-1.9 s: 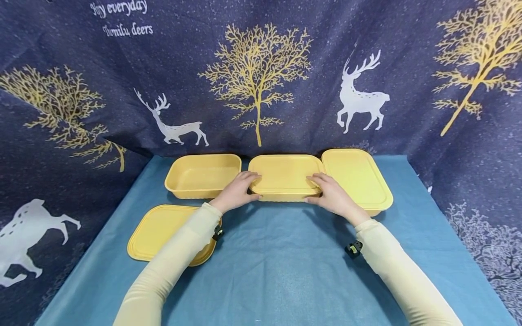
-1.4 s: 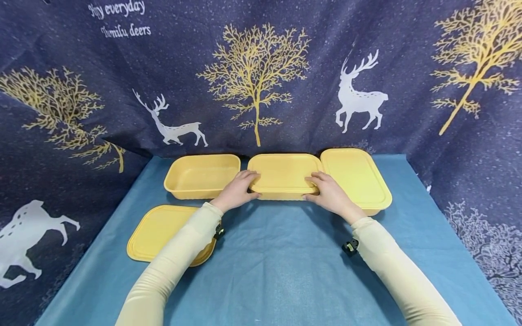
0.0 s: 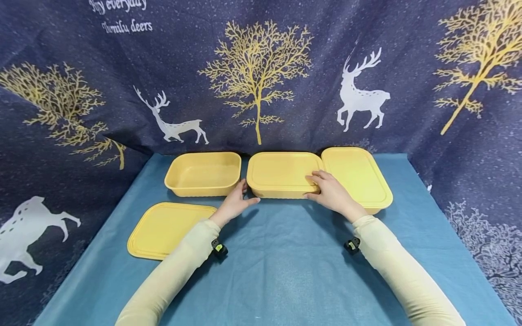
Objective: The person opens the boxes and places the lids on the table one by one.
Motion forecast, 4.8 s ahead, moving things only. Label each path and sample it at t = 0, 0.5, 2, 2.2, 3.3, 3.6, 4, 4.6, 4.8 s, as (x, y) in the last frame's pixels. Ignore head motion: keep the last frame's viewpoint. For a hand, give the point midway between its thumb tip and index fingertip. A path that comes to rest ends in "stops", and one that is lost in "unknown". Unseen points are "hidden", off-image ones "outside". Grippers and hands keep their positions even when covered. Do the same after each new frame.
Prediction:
right hand: (305, 186) (305, 186) (303, 185) (303, 185) (302, 178) stops

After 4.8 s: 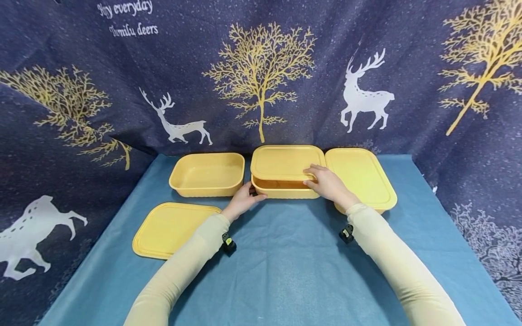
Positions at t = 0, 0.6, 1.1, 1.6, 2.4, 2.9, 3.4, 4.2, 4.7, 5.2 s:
yellow plastic lid: (288, 162) (289, 162) (288, 162) (289, 163) (289, 161) (288, 160) (288, 160) (287, 159) (286, 157) (288, 150)
left hand: (262, 189) (251, 184) (254, 172) (264, 173) (265, 171) (264, 169) (263, 168) (259, 165) (257, 159) (257, 151)
right hand: (303, 177) (306, 176) (307, 175) (309, 176) (308, 172) (308, 170) (308, 169) (311, 165) (314, 159) (317, 151)

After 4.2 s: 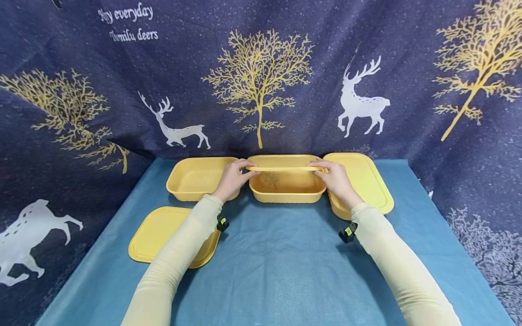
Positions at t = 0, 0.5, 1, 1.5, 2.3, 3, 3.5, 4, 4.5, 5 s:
yellow plastic lid: (285, 163) (284, 161) (286, 154) (286, 151) (286, 154) (286, 165) (283, 184) (282, 205) (282, 219) (278, 226)
left hand: (258, 169) (255, 163) (255, 154) (255, 152) (251, 151) (248, 157) (246, 169) (247, 185) (248, 195) (246, 200)
right hand: (309, 169) (312, 163) (315, 155) (315, 150) (319, 151) (323, 156) (320, 167) (316, 183) (313, 195) (308, 203)

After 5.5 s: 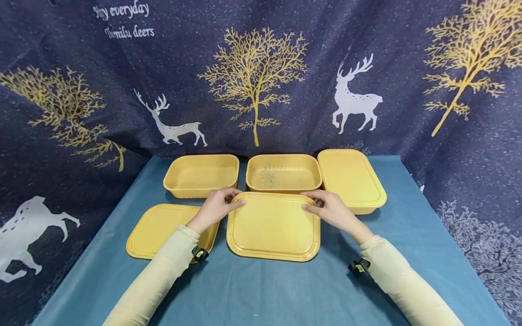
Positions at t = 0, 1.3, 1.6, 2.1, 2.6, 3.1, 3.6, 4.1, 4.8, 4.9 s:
left hand: (244, 199) (241, 212) (241, 211) (240, 209) (239, 209) (240, 202) (249, 195) (270, 182) (313, 188) (319, 191)
right hand: (300, 201) (294, 214) (292, 214) (291, 212) (291, 211) (294, 207) (304, 201) (330, 193) (376, 188) (379, 188)

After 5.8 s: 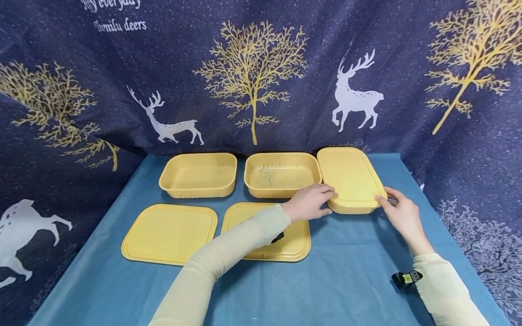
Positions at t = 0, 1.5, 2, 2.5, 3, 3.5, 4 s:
yellow plastic lid: (352, 176) (359, 180) (354, 180) (358, 183) (358, 183) (360, 183) (366, 184)
yellow plastic box: (353, 210) (357, 214) (353, 215) (356, 216) (357, 213) (358, 209) (366, 210)
left hand: (335, 205) (337, 192) (333, 194) (340, 202) (330, 188) (335, 193) (349, 208)
right hand: (383, 191) (395, 196) (390, 195) (400, 193) (396, 202) (402, 198) (413, 194)

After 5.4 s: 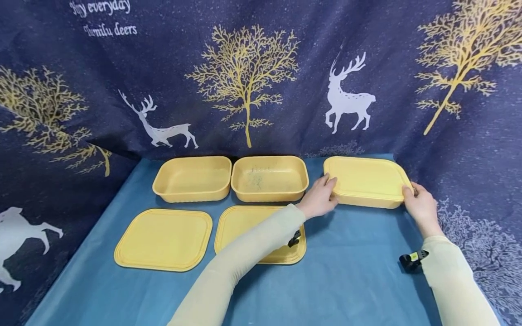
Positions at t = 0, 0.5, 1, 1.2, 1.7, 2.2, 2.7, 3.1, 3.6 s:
right hand: (414, 184) (419, 184) (403, 190) (396, 193) (391, 194) (392, 194) (392, 192) (392, 189) (389, 185)

